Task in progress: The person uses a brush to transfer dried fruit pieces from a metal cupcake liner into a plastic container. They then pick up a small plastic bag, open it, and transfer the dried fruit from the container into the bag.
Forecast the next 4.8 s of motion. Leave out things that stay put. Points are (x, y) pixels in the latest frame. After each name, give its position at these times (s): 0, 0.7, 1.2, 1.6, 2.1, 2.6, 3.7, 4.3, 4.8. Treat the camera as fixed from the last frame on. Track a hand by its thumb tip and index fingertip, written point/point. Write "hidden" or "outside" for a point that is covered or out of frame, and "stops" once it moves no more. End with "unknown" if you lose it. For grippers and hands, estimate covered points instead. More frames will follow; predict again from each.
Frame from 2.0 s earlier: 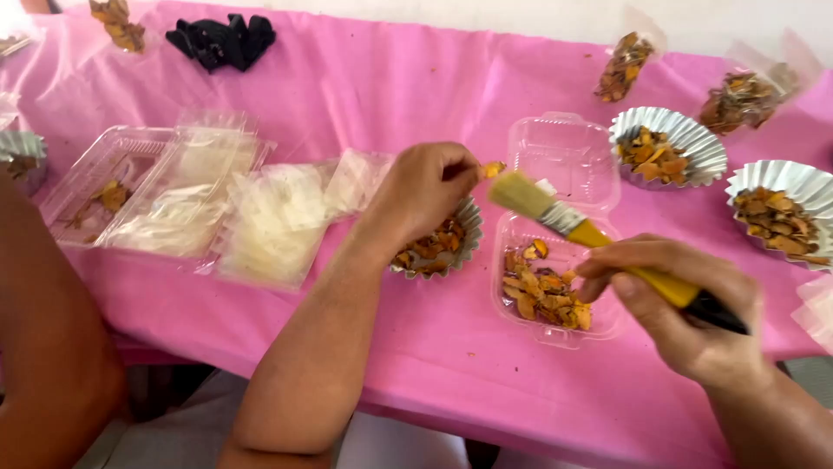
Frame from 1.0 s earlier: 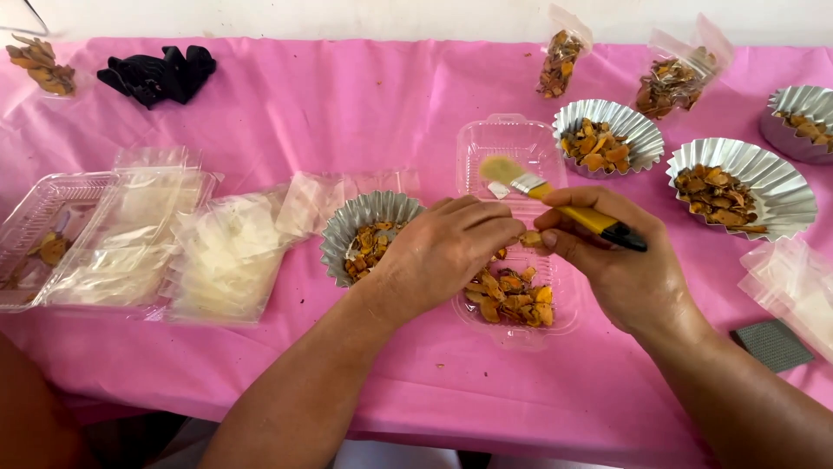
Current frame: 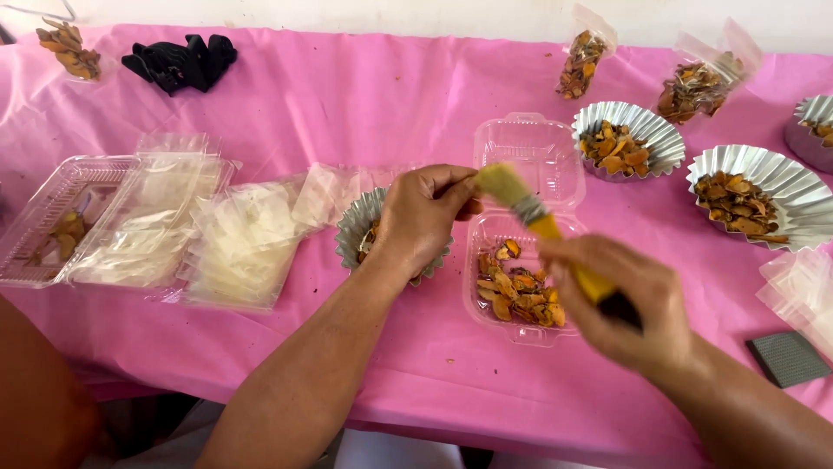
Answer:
yellow paintbrush with black tip: (557, 242) (613, 194) (608, 197) (605, 197) (604, 201) (582, 205) (569, 206) (609, 219) (622, 206)
dark brown dried fruit piece: hidden hidden hidden hidden hidden (460, 189) (540, 235) (490, 181) hidden
left hand: (476, 183)/(486, 176) (377, 232)/(398, 240) (369, 249)/(392, 254) (354, 225)/(376, 231) (371, 217)/(410, 206) (448, 193)/(453, 160) (530, 241)/(535, 243) (477, 189)/(486, 196) (519, 268)/(504, 269)
right hand: (553, 273)/(538, 250) (609, 209)/(600, 196) (603, 209)/(593, 199) (600, 209)/(591, 201) (599, 212)/(588, 205) (581, 226)/(566, 207) (550, 243)/(550, 216) (609, 227)/(598, 211) (613, 216)/(604, 201)

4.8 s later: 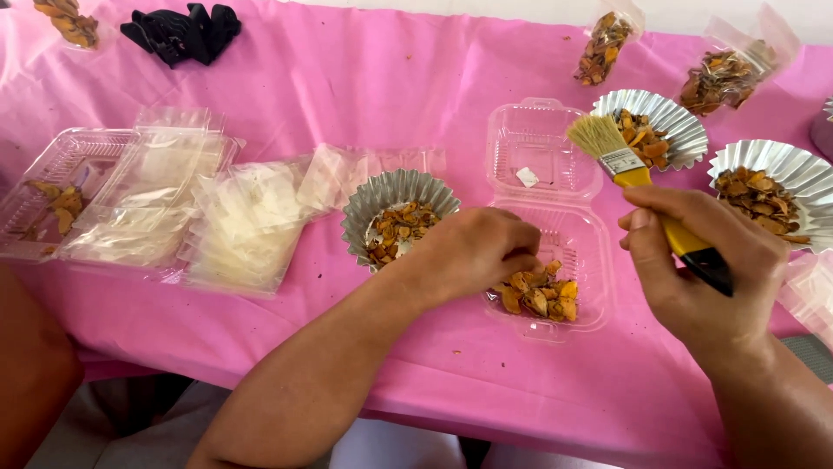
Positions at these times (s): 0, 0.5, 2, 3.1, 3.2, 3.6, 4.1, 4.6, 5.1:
yellow paintbrush with black tip: (648, 201) (641, 202) (593, 223) (610, 239) (632, 231) (681, 197) (668, 204) (660, 206) (656, 207)
dried orange fruit slice: hidden hidden (476, 200) (498, 180) (499, 180) hidden hidden hidden hidden
left hand: (531, 261)/(515, 262) (389, 252)/(399, 252) (473, 204)/(472, 222) (492, 190)/(501, 193) (493, 192)/(505, 197) (518, 252)/(532, 251) (371, 211)/(397, 218) (392, 235)/(405, 235) (378, 203)/(399, 206)
right hand: (638, 211)/(629, 195) (632, 212)/(622, 201) (599, 238)/(579, 219) (610, 224)/(584, 226) (649, 230)/(609, 213) (691, 177)/(667, 182) (671, 185)/(646, 186) (656, 193)/(641, 187) (653, 198)/(637, 189)

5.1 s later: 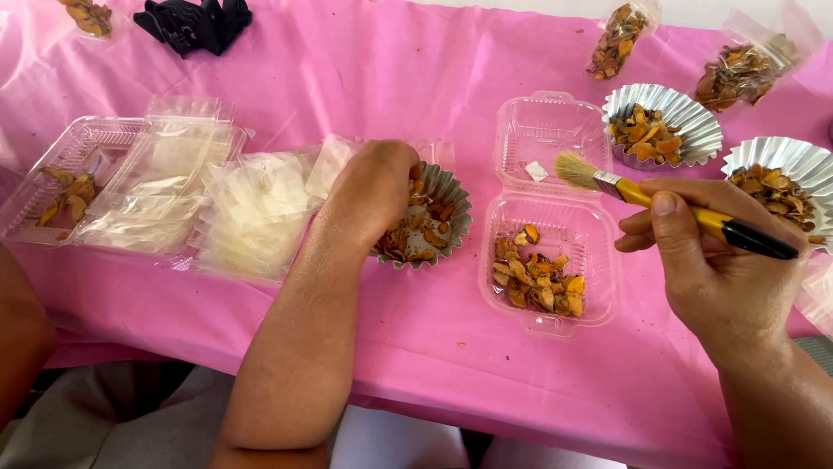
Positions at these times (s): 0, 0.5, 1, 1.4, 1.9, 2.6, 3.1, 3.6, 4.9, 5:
yellow paintbrush with black tip: (666, 203) (643, 198) (622, 220) (599, 197) (596, 200) (620, 221) (713, 193) (687, 200) (591, 219) (606, 205)
dried orange-brown fruit piece: hidden (501, 176) (513, 164) (568, 214) (568, 219) (512, 159) hidden hidden hidden hidden
left hand: (384, 195)/(405, 198) (497, 179)/(503, 170) (507, 172)/(510, 160) (543, 204)/(569, 206) (555, 208)/(559, 206) (508, 164)/(517, 162) (530, 215)/(554, 224) (386, 208)/(404, 211) (469, 183)/(490, 164) (479, 183)/(492, 164)
right hand: (664, 194)/(647, 185) (637, 208)/(625, 182) (625, 224)/(603, 208) (587, 230)/(587, 192) (572, 234)/(572, 212) (628, 219)/(607, 202) (732, 166)/(697, 171) (693, 181)/(664, 178) (593, 225)/(572, 206) (602, 215)/(591, 189)

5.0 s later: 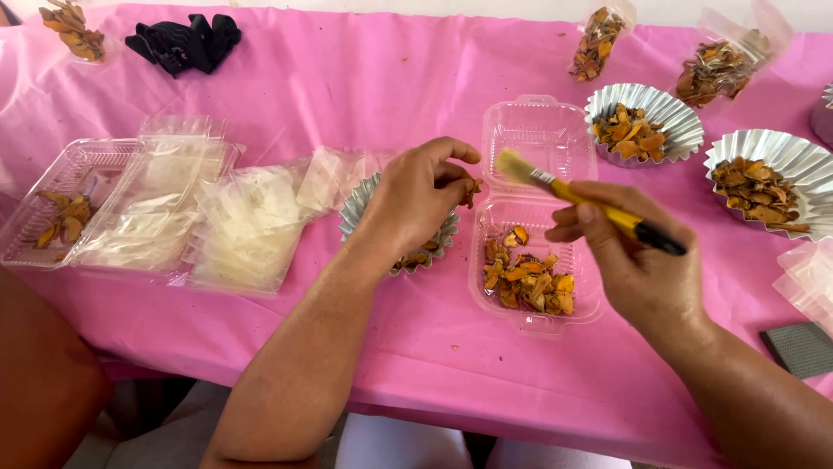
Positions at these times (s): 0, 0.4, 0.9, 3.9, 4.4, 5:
yellow paintbrush with black tip: (586, 202) (593, 215) (636, 189) hidden hidden (585, 189)
small brown dried fruit piece: (470, 189) (469, 166) (490, 174) hidden hidden hidden
left hand: (465, 186)/(477, 167) (466, 160)/(469, 136) (488, 173)/(488, 142) (407, 182)/(417, 161) (443, 157)/(459, 169) (482, 164)/(487, 153)
right hand: (582, 211)/(570, 186) (593, 211)/(569, 203) (656, 193)/(624, 174) unknown

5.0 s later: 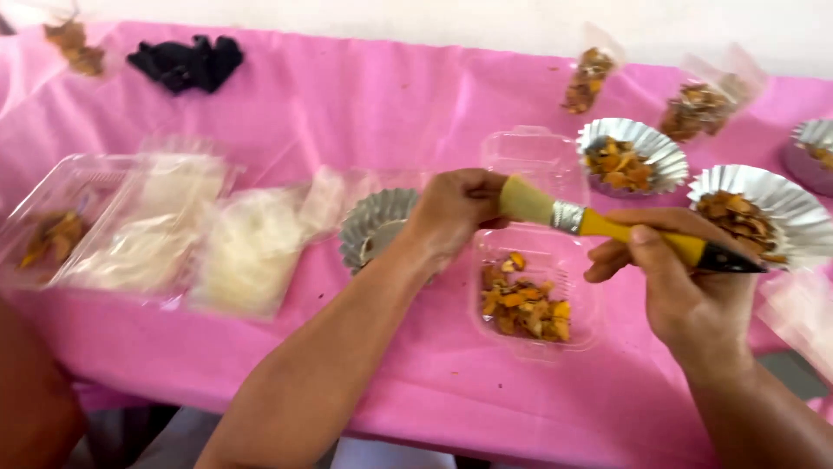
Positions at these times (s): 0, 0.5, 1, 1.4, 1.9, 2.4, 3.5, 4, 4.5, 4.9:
yellow paintbrush with black tip: (625, 229) (653, 224) (681, 200) (676, 206) (676, 212) (677, 215) (598, 234) (604, 229) (610, 223) (608, 223)
clear plastic clamshell container: (534, 241) (534, 241) (534, 241) (534, 241) (562, 250) (567, 252) (563, 252) (553, 257) stops
left hand: (516, 199)/(518, 188) (523, 198)/(525, 188) (531, 208)/(538, 199) (515, 258)/(548, 257) (486, 254)/(489, 254) (483, 245)/(492, 254) (379, 244)/(396, 249) (402, 244)/(410, 246) (395, 220)/(425, 215) (413, 229)/(438, 197)
right hand: (642, 230)/(622, 216) (661, 225)/(639, 208) (692, 208)/(673, 192) (691, 205)/(678, 192) (685, 207)/(670, 197) (686, 206)/(670, 200) (587, 273)/(578, 241) (588, 262)/(580, 232) (599, 252)/(587, 224) (597, 254)/(584, 226)

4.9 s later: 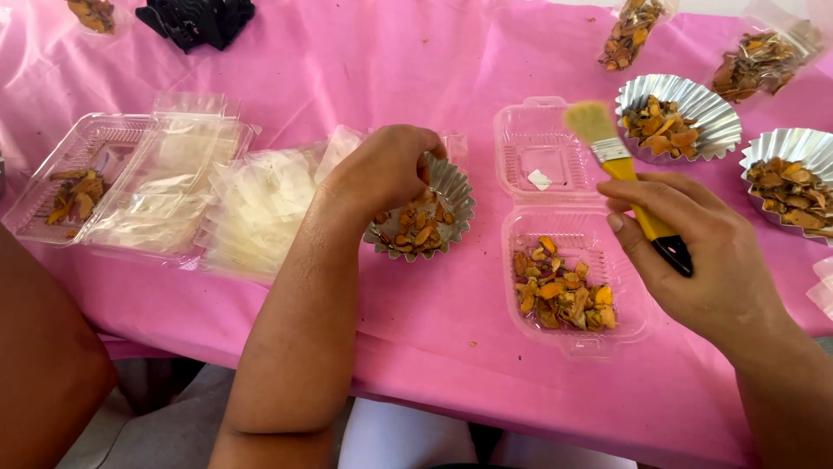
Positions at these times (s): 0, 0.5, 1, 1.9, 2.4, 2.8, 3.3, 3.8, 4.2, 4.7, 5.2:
yellow paintbrush with black tip: (629, 186) (616, 206) (613, 209) (619, 211) (643, 208) (722, 175) (671, 177) (608, 200) (609, 209) (600, 218) (628, 224)
dried yellow-brown fruit piece: hidden (435, 171) (432, 171) (480, 177) (527, 156) (536, 164) hidden hidden hidden hidden hidden
small dried orange fruit piece: hidden hidden hidden hidden hidden hidden hidden hidden hidden (480, 166) (515, 167)
left hand: (415, 194)/(442, 159) (419, 169)/(443, 128) (419, 171)/(443, 126) (474, 169)/(481, 132) (516, 151)/(520, 120) (534, 157)/(534, 123) (547, 238)/(558, 216) (390, 199)/(407, 208) (390, 193)/(410, 202) (473, 158)/(484, 159) (513, 165)/(517, 161)
right hand: (614, 220)/(601, 189) (630, 223)/(600, 195) (625, 222)/(597, 198) (628, 231)/(600, 203) (641, 207)/(618, 196) (740, 185)/(701, 170) (666, 182)/(649, 167) (605, 233)/(588, 202) (605, 239)/(589, 209) (606, 246)/(575, 220) (623, 229)/(600, 210)

